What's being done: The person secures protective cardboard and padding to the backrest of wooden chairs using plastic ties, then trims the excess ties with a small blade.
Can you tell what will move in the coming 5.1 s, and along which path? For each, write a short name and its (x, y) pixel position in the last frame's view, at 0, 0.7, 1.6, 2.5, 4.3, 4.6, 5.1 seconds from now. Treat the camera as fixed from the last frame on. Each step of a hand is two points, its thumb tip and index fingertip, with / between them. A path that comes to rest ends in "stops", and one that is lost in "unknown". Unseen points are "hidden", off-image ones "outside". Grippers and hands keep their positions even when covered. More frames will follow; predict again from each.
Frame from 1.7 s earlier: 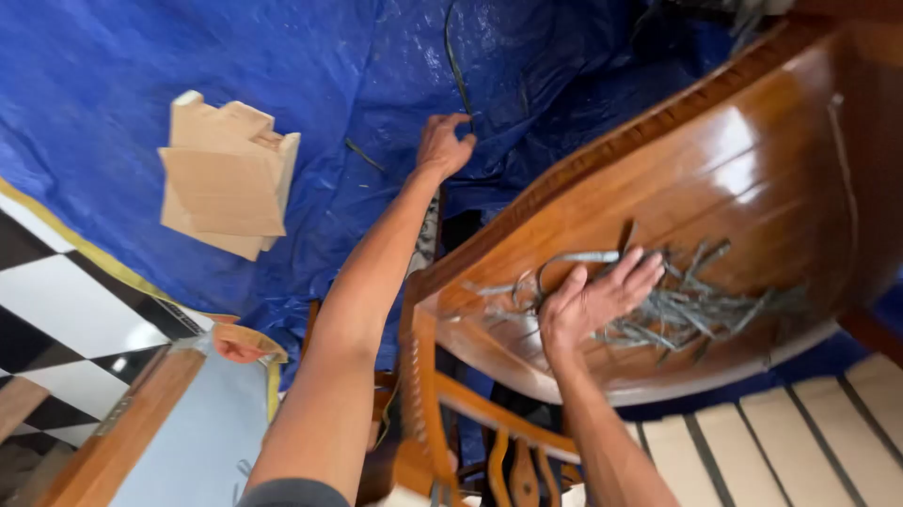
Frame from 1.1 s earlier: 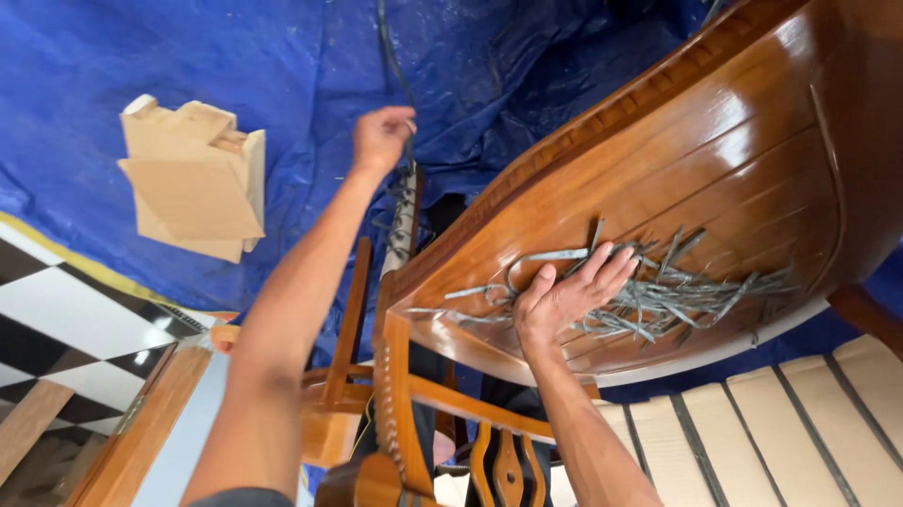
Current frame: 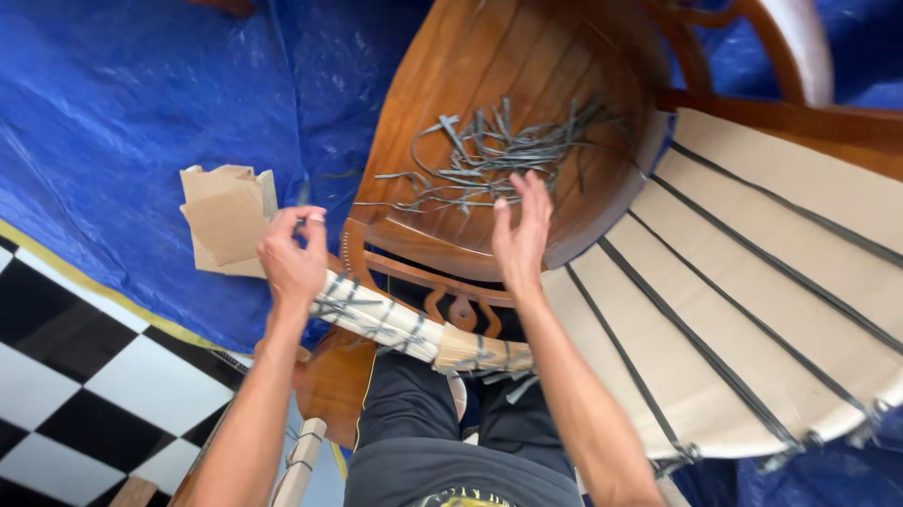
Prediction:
wooden armchair partly wrapped in cardboard: (515, 162) (498, 118) (480, 57) (529, 41) (675, 32) outside outside
bunch of grey plastic ties: (494, 155) (494, 155) (494, 155) (494, 155) (494, 155) (494, 155) outside
single long grey plastic tie: (305, 190) hidden hidden (265, 134) outside outside outside
left hand: (317, 215)/(322, 213) (243, 150)/(253, 154) (231, 137)/(238, 152) (232, 133)/(252, 148) outside outside outside
right hand: (504, 203)/(518, 177) (767, 300)/(868, 294) (757, 201)/(767, 207) (790, 242)/(806, 223) unknown

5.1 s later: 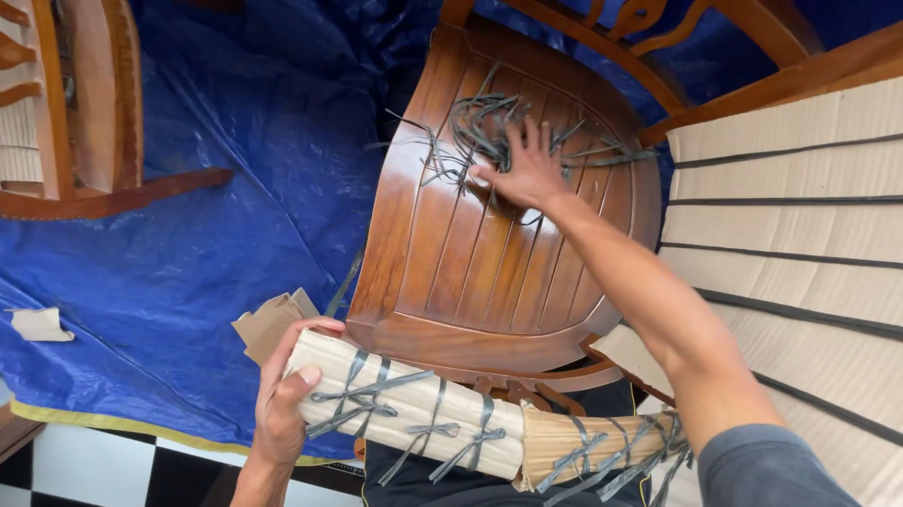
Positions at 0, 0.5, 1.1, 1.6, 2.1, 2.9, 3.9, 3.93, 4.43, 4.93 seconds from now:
wooden armchair partly wrapped in cardboard: (522, 225) (518, 220) (576, 300) (618, 313) (657, 365) outside stops
bunch of grey plastic ties: (494, 138) (486, 133) (705, 267) (752, 444) (732, 428) (819, 492) outside outside outside outside
single long grey plastic tie: (343, 286) (343, 285) (285, 319) (242, 344) (245, 365) hidden (735, 382) (749, 393) (755, 309) (738, 276)
left hand: (309, 373)/(338, 329) (308, 375)/(334, 330) (300, 319)/(325, 299) (176, 326)/(233, 273) (184, 384)/(233, 305) (491, 445)/(491, 429) outside/(886, 489) outside/(900, 504) (686, 444)/(701, 418) (529, 405)/(529, 382)
right hand: (475, 170)/(510, 119) (484, 172)/(493, 156) (722, 365)/(703, 329) (735, 440)/(740, 440) (710, 424)/(719, 432) (747, 427)/(766, 442) (865, 462)/(846, 456) (883, 468)/(865, 463) (826, 429)/(836, 433) (790, 375)/(849, 389)

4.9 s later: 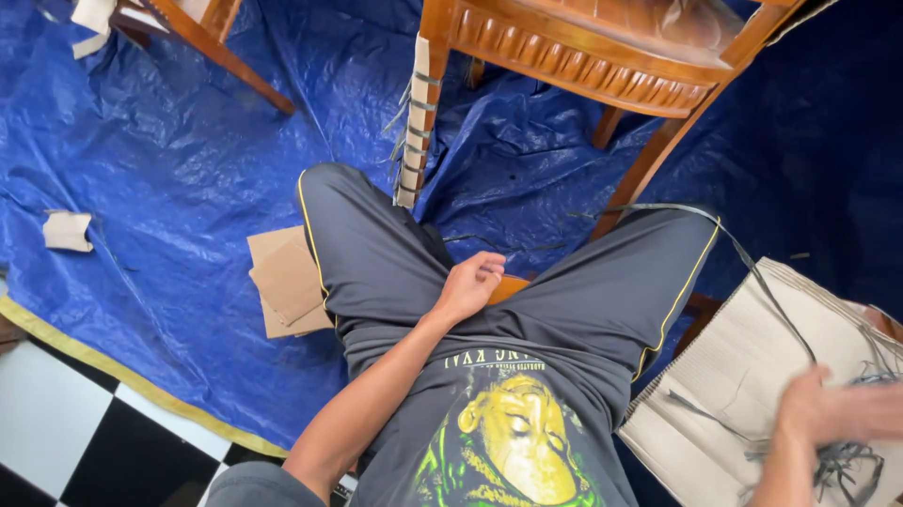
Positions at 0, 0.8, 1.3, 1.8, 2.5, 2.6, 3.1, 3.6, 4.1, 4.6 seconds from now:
pile of corrugated cardboard strips: hidden hidden hidden hidden (155, 47) (166, 49) (173, 41) (183, 41) (179, 34) (172, 25)
left hand: (496, 273)/(501, 258) (527, 274)/(531, 261) (359, 189)/(360, 177) (89, 124)/(90, 119) (160, 47)/(150, 37) (178, 51)/(164, 38) (191, 72)/(183, 66) (187, 53)/(172, 42) (150, 46)/(142, 42) (200, 48)/(193, 37)

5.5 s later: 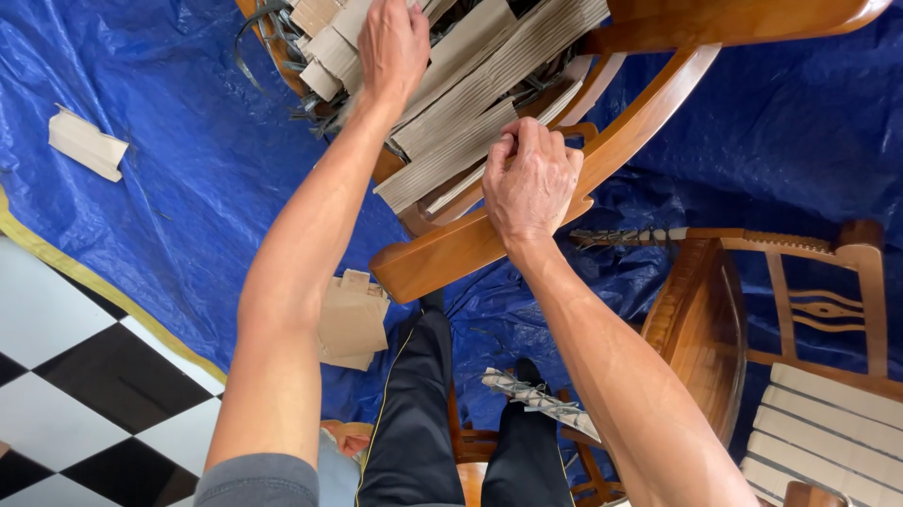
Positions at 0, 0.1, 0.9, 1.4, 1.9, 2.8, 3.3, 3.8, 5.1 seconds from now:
pile of corrugated cardboard strips: (459, 77) (458, 75) (456, 86) (446, 77) (452, 75) (451, 73) (450, 86) (438, 86) hidden
left hand: (412, 12)/outside (410, 25)/(408, 15) (403, 21)/(388, 6) (404, 52)/(386, 18) (379, 37)/(341, 5) (442, 125)/(445, 112) (477, 135)/(466, 110) (454, 108)/(447, 84) unknown
right hand: (506, 137)/(508, 140) (506, 136)/(508, 140) (504, 136)/(506, 141) (504, 138)/(506, 140) (501, 134)/(502, 138) (538, 139)/(567, 89) (541, 139)/(560, 96) (537, 132)/(555, 92) (523, 121)/(543, 85)

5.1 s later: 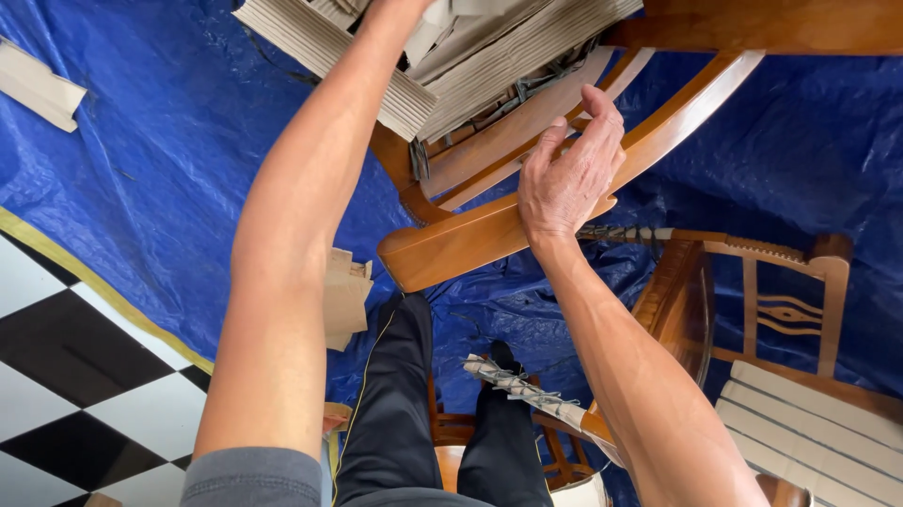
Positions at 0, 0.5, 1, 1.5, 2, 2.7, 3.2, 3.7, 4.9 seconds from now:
long notched cardboard strip: hidden (348, 139) (358, 130) (372, 118) (325, 232) outside outside outside outside
folded cardboard strip with a wide end: hidden hidden hidden (356, 82) (44, 409) outside outside outside outside
pile of corrugated cardboard strips: hidden (453, 43) (671, 239) outside stops
right hand: (559, 124)/(587, 88) (557, 123)/(584, 90) (559, 122)/(584, 88) (559, 116)/(585, 84) (576, 84)/(599, 70) outside/(605, 483) outside outside outside

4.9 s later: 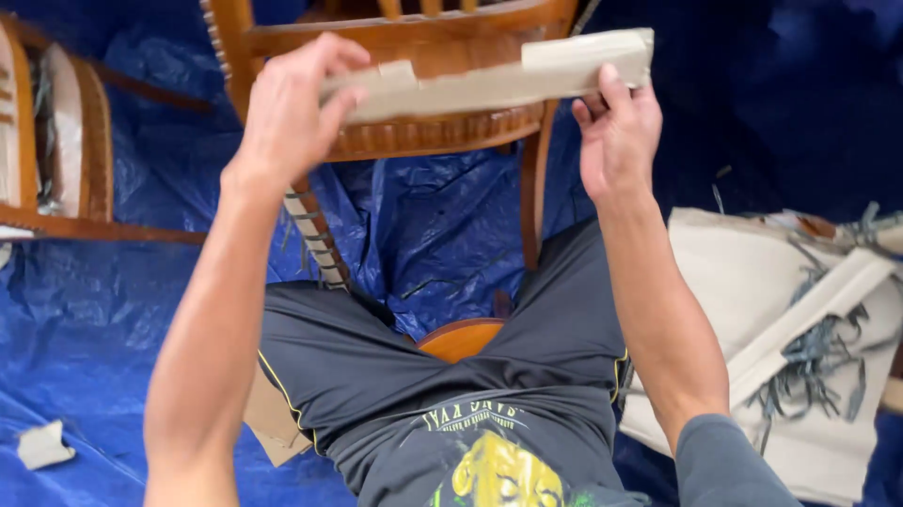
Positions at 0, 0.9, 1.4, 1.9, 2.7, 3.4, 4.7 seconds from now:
long notched cardboard strip: (487, 82) (438, 52) (442, 52) (435, 51) (434, 42) (417, 59) (357, 60)
left hand: (364, 100)/(365, 68) (376, 62)/(367, 23) (396, 69)/(356, 40) (399, 69)/(354, 40) (402, 62)/(361, 37) (401, 81)/(369, 44) (358, 69)/(308, 52)
right hand: (619, 69)/(621, 57) (516, 54)/(543, 21) (504, 66)/(528, 30) (491, 61)/(521, 26) (491, 49)/(506, 19) (452, 67)/(489, 45) (386, 68)/(423, 43)

